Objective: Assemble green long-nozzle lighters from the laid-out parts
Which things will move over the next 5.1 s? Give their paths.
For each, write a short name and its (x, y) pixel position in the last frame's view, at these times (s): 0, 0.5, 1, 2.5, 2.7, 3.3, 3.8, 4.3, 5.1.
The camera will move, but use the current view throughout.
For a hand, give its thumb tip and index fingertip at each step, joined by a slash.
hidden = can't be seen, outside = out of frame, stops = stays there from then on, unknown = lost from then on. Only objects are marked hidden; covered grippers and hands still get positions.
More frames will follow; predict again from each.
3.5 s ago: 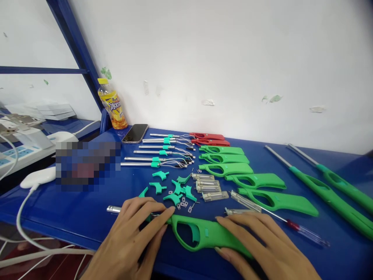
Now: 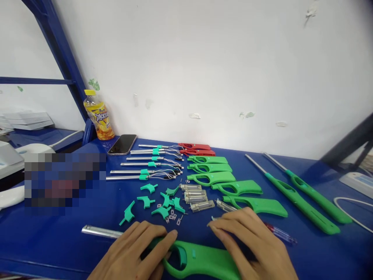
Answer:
green long-nozzle lighter: hidden (170, 259) (158, 258) (164, 250) (164, 250) (169, 245) stops
tiny screw: hidden hidden (212, 205) (221, 242) (220, 242) (214, 228) (218, 213) (213, 207) (219, 218)
right hand: (217, 230)/(209, 226) (192, 209)/(188, 217) (219, 200)/(215, 209) (232, 235)/(229, 251) (235, 237)/(227, 251) (215, 224)/(218, 240) (219, 214)/(215, 228) (218, 209)/(212, 213) (222, 211)/(217, 216)

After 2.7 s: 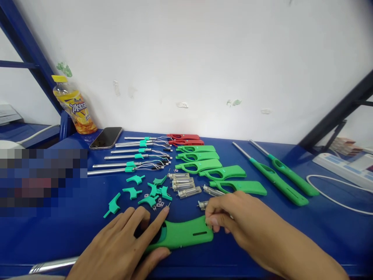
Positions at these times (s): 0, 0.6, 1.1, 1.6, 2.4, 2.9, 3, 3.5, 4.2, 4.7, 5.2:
tiny screw: (206, 223) (198, 211) (200, 196) (195, 191) (201, 201) (199, 198) (199, 198) (204, 214) (203, 216) (202, 219) hidden
left hand: (163, 244)/(170, 208) (175, 221)/(186, 207) (195, 194)/(201, 201) (190, 183)/(192, 194) (203, 196)/(200, 181) (206, 198)/(201, 185) (206, 197)/(200, 184) (196, 189)/(198, 185) (197, 192)/(199, 190) (199, 193)/(201, 190) (197, 202)/(200, 204)
right hand: (220, 217)/(212, 230) (198, 207)/(201, 220) (201, 197)/(197, 210) (200, 192)/(196, 197) (205, 194)/(200, 199) (203, 195)/(205, 205) (202, 193)/(205, 205) (210, 209)/(205, 215) (208, 214)/(204, 219) (207, 216)/(209, 222) (207, 218)/(206, 223)

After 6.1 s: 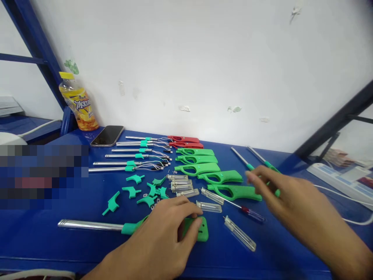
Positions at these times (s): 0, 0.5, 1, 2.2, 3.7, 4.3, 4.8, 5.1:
green long-nozzle lighter: (146, 227) (145, 224) (144, 224) (145, 221) stops
screwdriver with purple and red handle: (242, 208) (243, 208) (260, 191) (218, 205) (221, 219) (220, 216) (226, 213) (224, 218)
left hand: (201, 219)/(207, 221) (193, 235)/(207, 233) (195, 236)/(199, 237) (196, 232)/(199, 233) (205, 220)/(201, 227) (201, 218)/(203, 227) stops
right hand: (246, 177)/(249, 185) (251, 209)/(250, 208) (271, 196)/(265, 186) (226, 200)/(201, 185) (227, 194)/(209, 222) (224, 201)/(212, 212) (220, 196)/(227, 200) (229, 210)/(206, 217)

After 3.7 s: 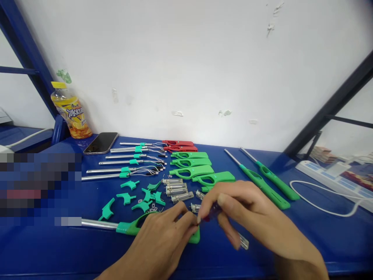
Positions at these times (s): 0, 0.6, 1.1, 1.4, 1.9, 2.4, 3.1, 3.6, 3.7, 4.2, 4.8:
screwdriver with purple and red handle: (207, 216) (207, 215) (210, 210) (206, 215) (206, 212) (206, 209) (212, 211) (215, 209) (213, 205) (218, 212) (213, 215)
left hand: (198, 221)/(196, 229) (195, 220)/(198, 228) (192, 220)/(198, 227) (193, 219)/(200, 227) (191, 223)/(200, 229) (191, 223)/(198, 228) (191, 223)/(201, 227) (191, 221)/(197, 227) (186, 219)/(196, 226) (187, 220)/(197, 227) (191, 224)/(200, 228)
right hand: (214, 193)/(200, 222) (213, 200)/(203, 212) (209, 196)/(217, 200) (215, 208)/(196, 217) (209, 207)/(205, 234) (219, 201)/(190, 204) (205, 210)/(203, 197) (196, 216)/(222, 216) (200, 216)/(207, 210) (202, 223)/(219, 214) (206, 218)/(218, 217)

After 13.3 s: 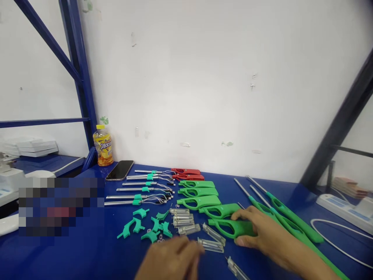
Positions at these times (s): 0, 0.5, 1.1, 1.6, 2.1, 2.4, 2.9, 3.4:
green lighter shell half (outer side): (237, 228) (240, 226) (242, 204) stops
green lighter shell half (hollow side): hidden (240, 235) (241, 233) (240, 231) (230, 220) (223, 223) (219, 227) (217, 236)
metal nozzle with teal collar and wires: (136, 202) (137, 202) (133, 201) (141, 187) (152, 185) (158, 190) (159, 196) (164, 214)
right hand: (241, 238)/(231, 222) (243, 233)/(238, 222) (244, 219)/(245, 215) (248, 239)/(245, 229) (229, 226)/(233, 221) (226, 234)/(224, 224) (221, 239)/(219, 225) (218, 245)/(215, 228)

